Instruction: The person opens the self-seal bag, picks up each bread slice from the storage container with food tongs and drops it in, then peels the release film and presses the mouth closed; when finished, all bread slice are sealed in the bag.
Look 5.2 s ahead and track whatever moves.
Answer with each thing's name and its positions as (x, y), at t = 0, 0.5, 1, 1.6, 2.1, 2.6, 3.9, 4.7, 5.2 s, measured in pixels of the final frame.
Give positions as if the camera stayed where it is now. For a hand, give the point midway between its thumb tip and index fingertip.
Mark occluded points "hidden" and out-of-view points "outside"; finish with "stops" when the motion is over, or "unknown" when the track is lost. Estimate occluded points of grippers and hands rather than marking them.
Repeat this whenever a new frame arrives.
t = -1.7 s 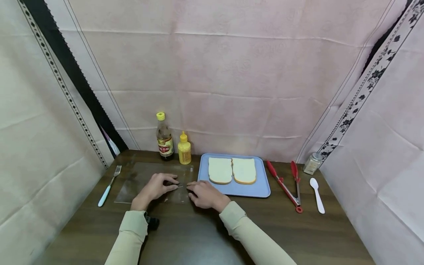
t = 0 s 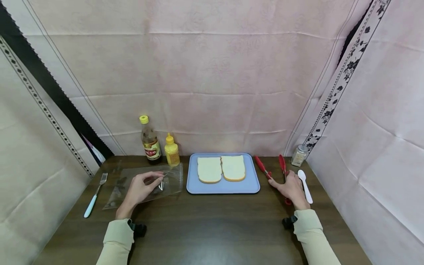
red food tongs: (278, 179) (278, 180) (255, 186) (250, 190) (248, 187) (248, 185) (229, 185) (208, 189) (200, 187)
white bread slice: (233, 168) (233, 168) (233, 168) (235, 166) (236, 167) (236, 167) (206, 173) (183, 182) (174, 182)
right hand: (277, 177) (276, 179) (254, 181) (248, 187) (247, 183) (249, 185) (231, 183) (209, 189) (201, 187)

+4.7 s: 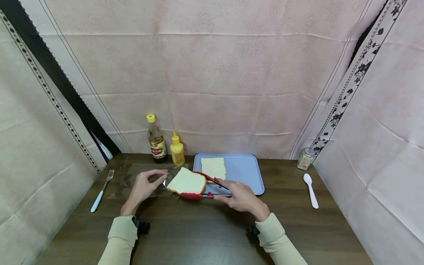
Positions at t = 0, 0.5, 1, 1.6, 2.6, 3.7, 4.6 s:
red food tongs: (212, 189) (203, 187) (199, 184) (191, 183) (184, 181) stops
white bread slice: (187, 182) (179, 181) (173, 180) (167, 180) (163, 178) (159, 179) (159, 182)
right hand: (213, 189) (205, 187) (199, 183) (190, 181) (184, 179) stops

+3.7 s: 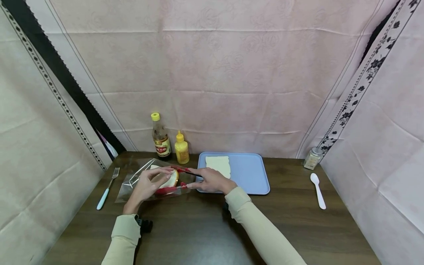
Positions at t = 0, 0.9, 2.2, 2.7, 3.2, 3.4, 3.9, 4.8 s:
red food tongs: (186, 181) (187, 181) (186, 183) (197, 182) (224, 180) (230, 178) (237, 179) (243, 179)
right hand: (185, 178) (187, 178) (187, 180) (197, 182) (224, 181) (230, 179) (237, 179) (244, 180)

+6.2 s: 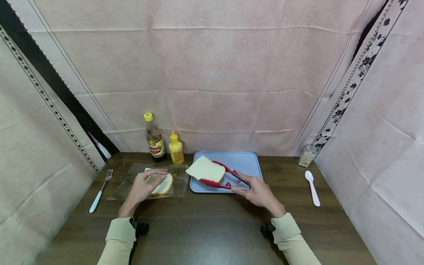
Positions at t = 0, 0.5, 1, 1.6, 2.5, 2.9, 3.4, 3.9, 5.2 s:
red food tongs: (231, 180) (223, 187) (214, 188) (197, 184) (181, 180) (176, 182) (181, 182) (200, 183) (285, 178)
white bread slice: (206, 170) (196, 180) (187, 183) (172, 180) (160, 176) (156, 177) (153, 177) (147, 177) (147, 177)
right hand: (232, 181) (225, 187) (216, 188) (197, 184) (182, 178) (177, 180) (182, 181) (202, 183) (283, 176)

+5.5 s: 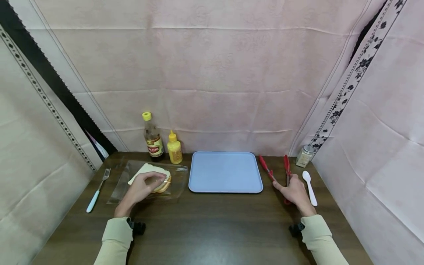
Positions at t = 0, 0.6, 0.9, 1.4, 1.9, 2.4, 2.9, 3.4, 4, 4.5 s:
thin clear release film strip: hidden hidden hidden hidden hidden hidden hidden hidden (189, 181) (203, 191)
left hand: (164, 178) (163, 170) (174, 164) (179, 167) (178, 166) (180, 168) (179, 168) (179, 167) (173, 165) (174, 167)
right hand: (280, 180) (273, 174) (231, 167) (185, 173) (180, 169) (180, 169) (180, 170) (180, 168) (202, 177) (223, 194)

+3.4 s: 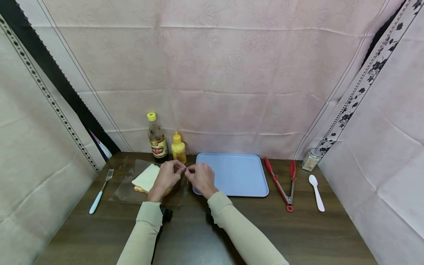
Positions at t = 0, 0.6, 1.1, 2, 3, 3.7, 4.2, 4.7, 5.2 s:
clear self-seal plastic bag: (150, 183) (149, 184) (150, 184) (150, 184) (161, 178) (166, 177) (180, 174) (214, 166) (225, 167)
white bread slice: (156, 184) (156, 184) (156, 184) (156, 184) (167, 178) (170, 172) (184, 167) (217, 159) (229, 162)
white bread slice: (149, 178) (149, 178) (149, 178) (149, 178) (159, 178) (164, 176) (178, 174) (212, 176) (222, 178)
thin clear release film strip: hidden (196, 186) (210, 196) (226, 214) stops
left hand: (183, 168) (177, 167) (178, 168) (180, 164) (174, 156) (162, 144) (159, 139) (184, 135) (195, 138)
right hand: (184, 170) (207, 179) (228, 197) (246, 200) (176, 195) (189, 176) (204, 158) (240, 138) (257, 141)

